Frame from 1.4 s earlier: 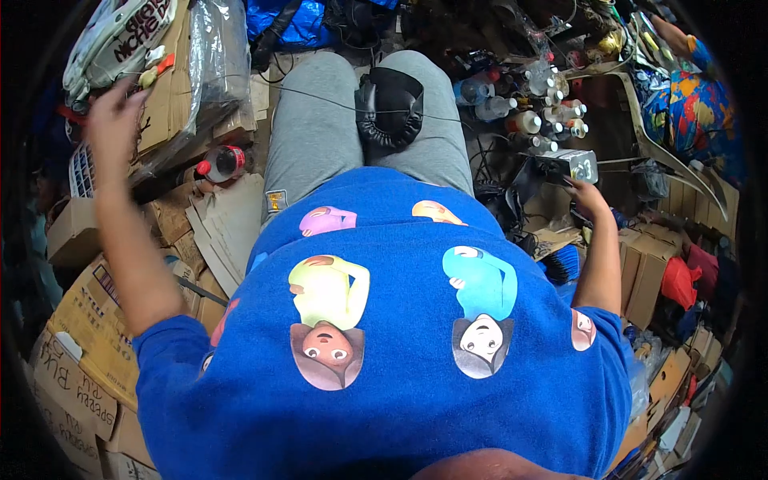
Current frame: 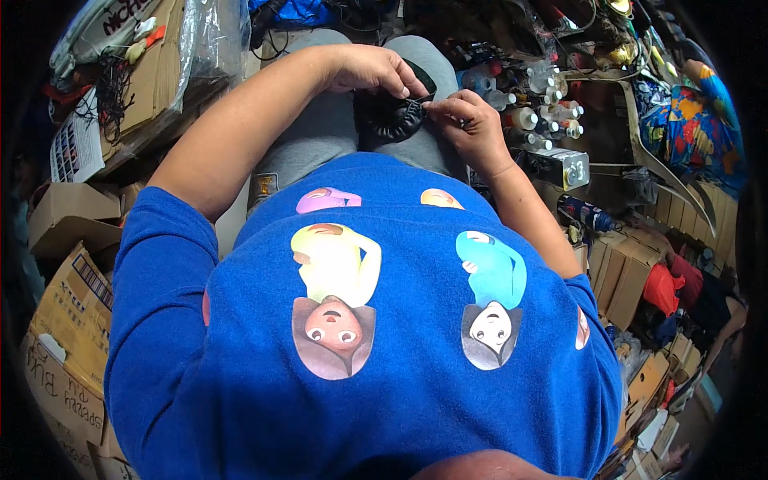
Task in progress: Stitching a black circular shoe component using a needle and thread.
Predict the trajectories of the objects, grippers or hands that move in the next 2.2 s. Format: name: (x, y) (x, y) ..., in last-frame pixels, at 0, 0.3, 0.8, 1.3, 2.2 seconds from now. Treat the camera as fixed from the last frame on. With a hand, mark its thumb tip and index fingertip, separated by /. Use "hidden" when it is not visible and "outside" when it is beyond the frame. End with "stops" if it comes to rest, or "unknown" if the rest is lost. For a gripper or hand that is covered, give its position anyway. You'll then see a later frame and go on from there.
needle with black thread: (422, 102) (420, 103) (410, 104) (456, 107) (394, 99)
left hand: (404, 99)/(425, 97) (394, 100)/(422, 100) (365, 101)/(370, 81) (337, 12)/(339, 45) (373, 134)/(378, 115)
right hand: (434, 118)/(428, 105) (444, 110)/(428, 108) (442, 113)/(441, 106) (498, 73)/(493, 106) (408, 103)/(424, 99)

